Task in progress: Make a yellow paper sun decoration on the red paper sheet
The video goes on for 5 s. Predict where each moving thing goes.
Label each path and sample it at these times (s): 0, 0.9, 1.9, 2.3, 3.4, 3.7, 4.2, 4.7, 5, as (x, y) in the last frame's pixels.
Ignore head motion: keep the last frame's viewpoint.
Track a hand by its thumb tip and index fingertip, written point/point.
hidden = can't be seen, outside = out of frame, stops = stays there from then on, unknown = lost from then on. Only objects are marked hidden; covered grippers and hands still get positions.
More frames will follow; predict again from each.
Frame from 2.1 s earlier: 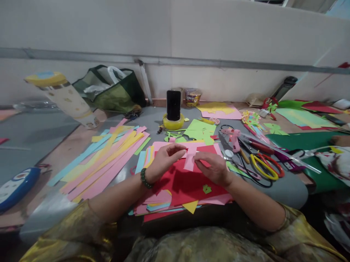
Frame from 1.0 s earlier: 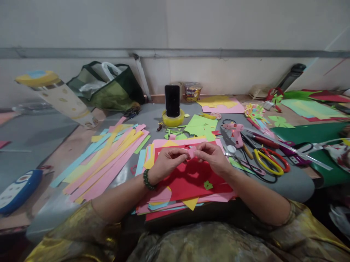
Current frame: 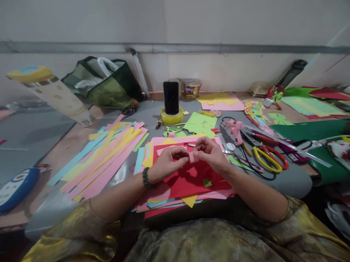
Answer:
pink hot glue gun: (235, 128) (235, 128) (235, 128) (235, 128) (220, 155) (214, 157) (215, 159) stops
short pink paper strip: (191, 156) (160, 137) hidden hidden hidden hidden hidden hidden hidden
short pink paper strip: hidden (177, 150) (184, 152) (193, 166) (193, 161) stops
left hand: (190, 159)/(190, 160) (157, 134)/(155, 136) (185, 150)/(187, 146) (188, 167)/(186, 166) (188, 165)/(194, 164) (188, 165)/(194, 164) (188, 165)/(193, 164) (188, 164)/(193, 165) (186, 162)/(191, 154)
right hand: (192, 153)/(196, 146) (193, 151)/(193, 152) (193, 151)/(188, 153) (223, 143)/(227, 145) (216, 165)/(225, 173) (211, 167)/(224, 176) (211, 168)/(223, 177) (214, 170)/(230, 178) (216, 169)/(230, 177)

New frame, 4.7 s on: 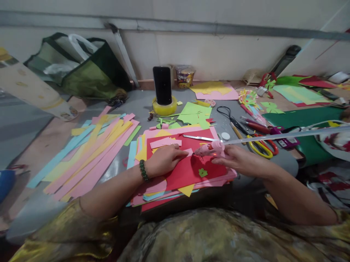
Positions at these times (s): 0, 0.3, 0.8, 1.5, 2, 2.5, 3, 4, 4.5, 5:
pink hot glue gun: (212, 149) (214, 149) (220, 131) (225, 115) stops
short pink paper strip: (188, 152) (186, 152) (177, 137) (177, 135) (180, 140) (184, 143) (185, 143) (187, 147) (166, 130) hidden
left hand: (183, 155)/(188, 156) (182, 153)/(186, 145) (183, 142)/(174, 147) (182, 139)/(175, 145) (183, 142)/(178, 150) (186, 141)/(182, 150) (187, 145)/(184, 153) (190, 148)/(183, 149) (170, 134)/(165, 134) (155, 126)/(154, 120)

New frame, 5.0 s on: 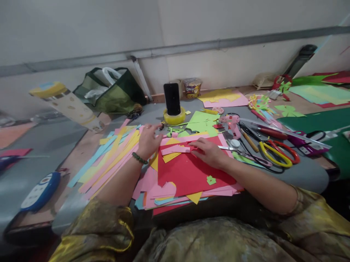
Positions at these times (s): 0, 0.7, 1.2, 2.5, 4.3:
pink hot glue gun: (232, 122) (232, 122) (232, 123) (221, 156) (316, 210)
short pink paper strip: (182, 149) (192, 153) (198, 165) (198, 164) (195, 166)
left hand: (165, 135)/(164, 129) (188, 155)/(191, 155) (194, 166)/(195, 168) (193, 170)/(194, 171) (179, 202)/(177, 196)
right hand: (191, 150)/(187, 147) (198, 152)/(194, 152) (232, 134)/(238, 137) (224, 170)/(236, 179) (258, 186)/(237, 167)

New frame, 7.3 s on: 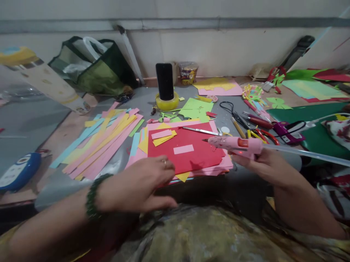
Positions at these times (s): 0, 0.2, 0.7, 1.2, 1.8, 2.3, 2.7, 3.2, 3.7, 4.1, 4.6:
pink hot glue gun: (238, 146) (217, 146) (206, 142) (208, 141) (209, 141) (242, 116) (230, 117) stops
short pink paper strip: (184, 149) (187, 149) (187, 148) (187, 147) (187, 147) (186, 148) (185, 149) (182, 135) (182, 129) (186, 133) (185, 137)
right hand: (230, 157)/(219, 151) (214, 156)/(222, 163) (205, 152)/(227, 158) (206, 152)/(222, 159) (206, 153)/(217, 160) (229, 122)/(228, 123) (224, 119)/(226, 125) (219, 138)/(221, 143) (183, 132)/(185, 137) (184, 131)/(191, 135) (184, 134)/(191, 129)

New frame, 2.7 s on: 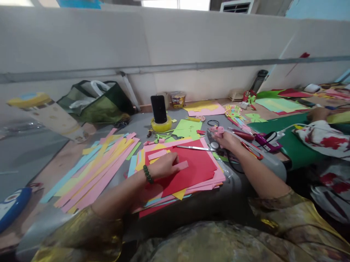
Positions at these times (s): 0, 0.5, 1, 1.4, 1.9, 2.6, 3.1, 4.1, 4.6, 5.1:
short pink paper strip: (181, 166) (176, 152) (175, 148) (179, 150) (179, 154) (179, 154) (165, 144) hidden hidden hidden
short pink paper strip: (157, 154) hidden hidden hidden hidden hidden hidden (161, 152) (172, 150) (181, 159)
left hand: (180, 167)/(176, 165) (177, 156)/(173, 154) (179, 150)/(175, 155) (179, 153)/(181, 159) (179, 156)/(182, 162) (181, 156)/(182, 159) (165, 146)/(165, 149) (163, 155)/(158, 155) (169, 150)/(167, 152) (176, 169)/(183, 170)
right hand: (213, 135)/(216, 140) (209, 153)/(212, 156) (177, 150)/(180, 155) (178, 149)/(185, 152) (178, 152)/(184, 147) (178, 151)/(184, 147) (181, 147)/(184, 142) (179, 152)/(182, 154) (177, 149)/(179, 149) (184, 159)/(184, 158)

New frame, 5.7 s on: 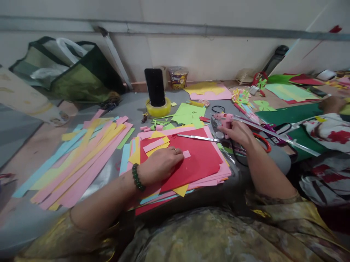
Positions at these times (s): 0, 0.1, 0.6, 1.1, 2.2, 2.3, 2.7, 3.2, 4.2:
pink hot glue gun: (224, 121) (225, 120) (211, 150) (206, 152) (217, 140) (224, 132) (227, 116) (224, 121) (224, 121)
short pink paper strip: (185, 154) (186, 155) (185, 154) (185, 155) (184, 155) (183, 155) (181, 154) (181, 157) (176, 141)
left hand: (177, 160)/(180, 165) (177, 160)/(181, 164) (179, 162)/(182, 165) (179, 162)/(181, 164) (180, 158)/(180, 159) (179, 156)/(178, 153) (177, 157)/(175, 158) (176, 160)/(174, 160) (178, 142)/(171, 147)
right hand: (218, 128)/(226, 135) (222, 125)/(226, 131) (209, 159)/(200, 152) (202, 161)/(219, 168) (211, 150)/(205, 150) (216, 139)/(208, 139) (221, 119)/(226, 131) (225, 131)/(234, 143) (181, 147)/(175, 148)

